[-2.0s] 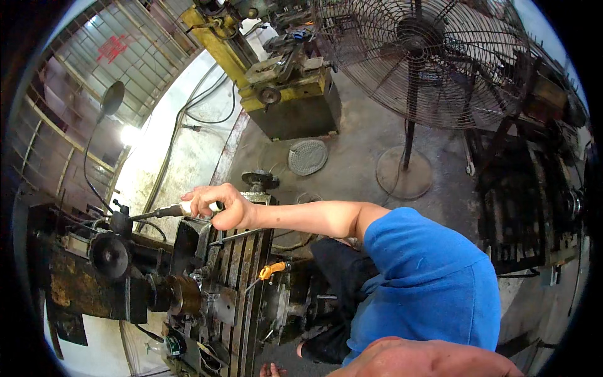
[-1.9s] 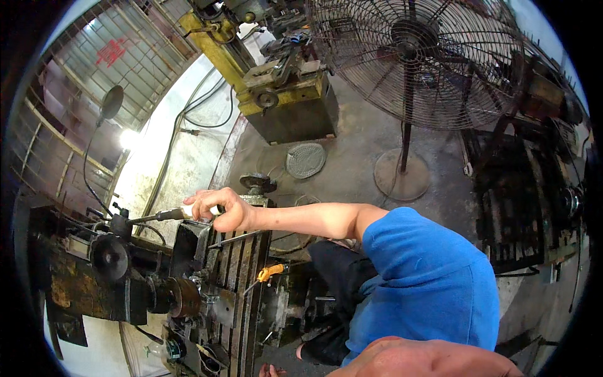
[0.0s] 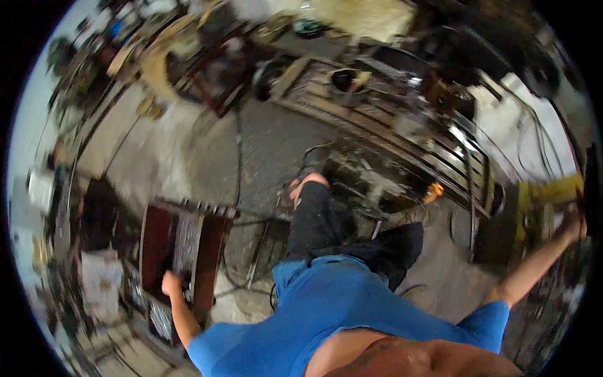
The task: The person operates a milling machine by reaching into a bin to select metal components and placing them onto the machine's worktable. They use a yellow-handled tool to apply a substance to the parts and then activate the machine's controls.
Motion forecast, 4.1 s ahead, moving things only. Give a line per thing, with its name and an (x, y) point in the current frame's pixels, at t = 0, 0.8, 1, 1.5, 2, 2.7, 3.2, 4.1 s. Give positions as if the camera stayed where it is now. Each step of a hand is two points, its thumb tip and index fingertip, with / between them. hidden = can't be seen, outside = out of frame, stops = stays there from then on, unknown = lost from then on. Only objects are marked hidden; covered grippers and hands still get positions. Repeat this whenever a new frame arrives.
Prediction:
yellow air blow gun: (434, 191) (423, 188) (453, 199) (431, 138) (384, 182) (352, 176) (453, 157) (440, 191)
small metal workpiece: hidden hidden hidden (171, 157) (261, 121) (286, 144) (410, 120) (419, 117)
left hand: (181, 276)/(173, 276) (172, 272)/(163, 274) (172, 265)/(164, 264) (164, 164)/(170, 150) (252, 122)/(261, 112) (292, 134)/(292, 134) (408, 127)/(413, 115) (418, 123)/(417, 115)
right hand: (587, 204)/(586, 191) (412, 199)/(412, 196) (435, 204)/(442, 192) (432, 157)/(436, 157) (396, 206)/(401, 199) (375, 205)/(378, 196) (451, 185)/(450, 179) (450, 218)/(453, 208)

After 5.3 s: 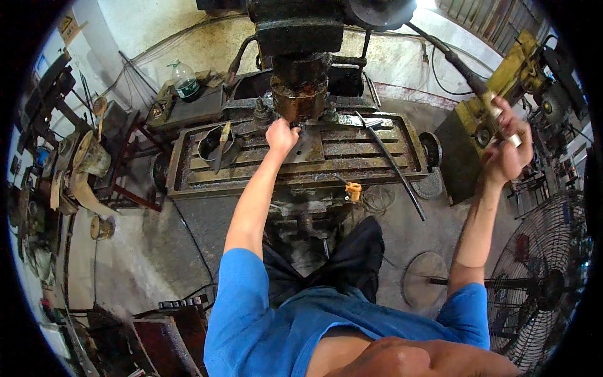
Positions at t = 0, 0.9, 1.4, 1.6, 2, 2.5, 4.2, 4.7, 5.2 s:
machine feed lever with white grip: (472, 79) (465, 75) (467, 79) (463, 83) (458, 91) (450, 95) hidden (492, 12) (492, 12)
wooden-handled oil brush: (223, 141) (224, 138) (282, 127) (284, 129) (281, 137) (224, 139) stops
left hand: (298, 130)/(286, 132) (225, 157)/(219, 146) (278, 128)/(278, 126) (280, 132)/(279, 128) (266, 144)/(265, 139) (226, 162)/(217, 148) (195, 365)/(189, 368) (196, 368)/(191, 368) (151, 348)/(149, 344)
right hand: (506, 142)/(508, 131) (499, 141)/(501, 127) (499, 144)/(500, 137) (494, 148)/(495, 143) (483, 155)/(484, 151) (471, 159)/(471, 157) unknown

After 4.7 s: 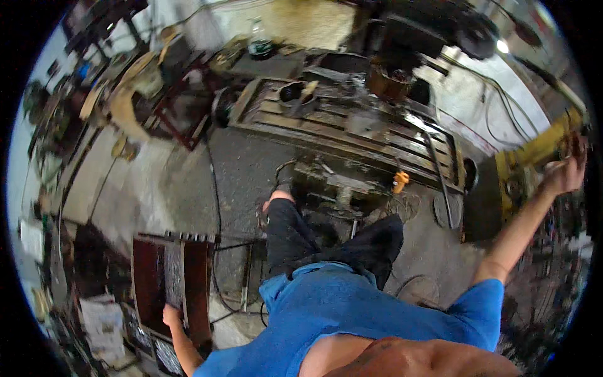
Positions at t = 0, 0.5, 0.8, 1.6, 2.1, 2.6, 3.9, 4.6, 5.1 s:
yellow air blow gun: (401, 179) (401, 179) (399, 177) (378, 136) (411, 173) (400, 179) stops
machine feed lever with white grip: (551, 79) (551, 79) hidden hidden hidden hidden (521, 121) (519, 113) (516, 119)
wooden-handled oil brush: (304, 94) (304, 94) (304, 94) (304, 94) (304, 94) (304, 94) (304, 94) (309, 94) (355, 108)
small metal workpiece: hidden (143, 268) (137, 225) (266, 152) (365, 119) (366, 120) (366, 108) hidden hidden
left hand: (176, 309)/(171, 307) (142, 272)/(141, 267) (128, 224)/(134, 218) (265, 150)/(265, 148) (366, 122)/(361, 115) (364, 123)/(365, 117) (369, 114)/(359, 110) (298, 107)/(293, 98) (341, 108)/(340, 112)

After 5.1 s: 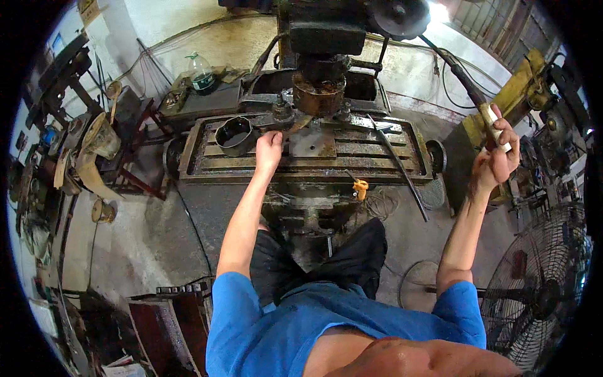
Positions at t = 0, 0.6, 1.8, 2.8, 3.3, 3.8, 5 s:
machine feed lever with white grip: (470, 88) (466, 93) (465, 98) (495, 44) hidden hidden hidden
wooden-handled oil brush: (296, 127) (304, 127) (239, 127) stops
small metal workpiece: hidden hidden hidden hidden hidden (140, 335) (304, 148)
left hand: (280, 133)/(281, 136) (290, 130)/(290, 129) (155, 217)/(145, 213) (182, 349)/(185, 354) (184, 349)/(186, 353) (148, 325)/(147, 326) (306, 154)/(298, 150)
right hand: (497, 148)/(500, 141) (488, 154)/(490, 148) (484, 162)/(487, 155) (536, 84)/(537, 59) (406, 197)/(407, 170) (354, 203)/(355, 196) (383, 224)/(386, 218)

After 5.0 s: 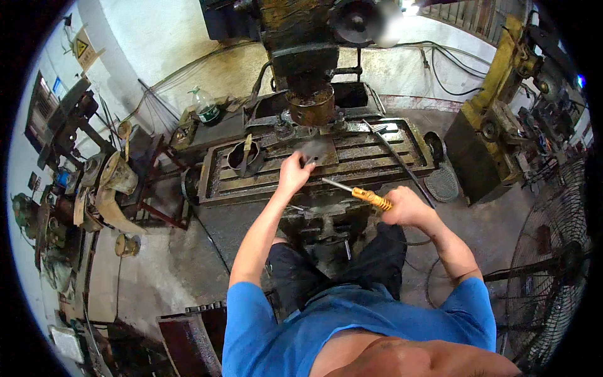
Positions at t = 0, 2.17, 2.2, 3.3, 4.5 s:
machine feed lever with white grip: hidden (446, 68) (445, 68) (434, 88) (443, 64)
left hand: (310, 166)/(303, 163) (289, 145)/(283, 135) (280, 148)/(274, 138) (212, 205)/(201, 200) (221, 357)/(219, 360)
right hand: (389, 216)/(391, 211) (481, 124)/(484, 109) (481, 124)/(484, 109) (461, 141)/(461, 137) (481, 109)/(480, 100)

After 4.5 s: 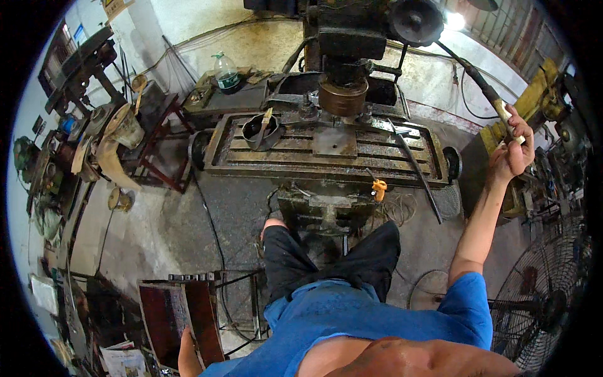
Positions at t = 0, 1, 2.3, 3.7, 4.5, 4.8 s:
yellow air blow gun: (379, 188) (379, 188) (359, 188) (377, 190) stops
machine feed lever with white grip: (484, 86) (506, 34) (506, 34) hidden (501, 27) (491, 87)
small metal workpiece: hidden (169, 226) (282, 165) (329, 139) (334, 123) (330, 124)
left hand: (196, 331)/(194, 334) (162, 230)/(163, 220) (292, 170)/(286, 159) (326, 143)/(328, 135) (335, 129)/(326, 124) (335, 130)/(322, 128)
right hand: (513, 140)/(513, 131) (392, 202)/(391, 194) (376, 209)/(378, 203) (384, 198)/(385, 192) unknown

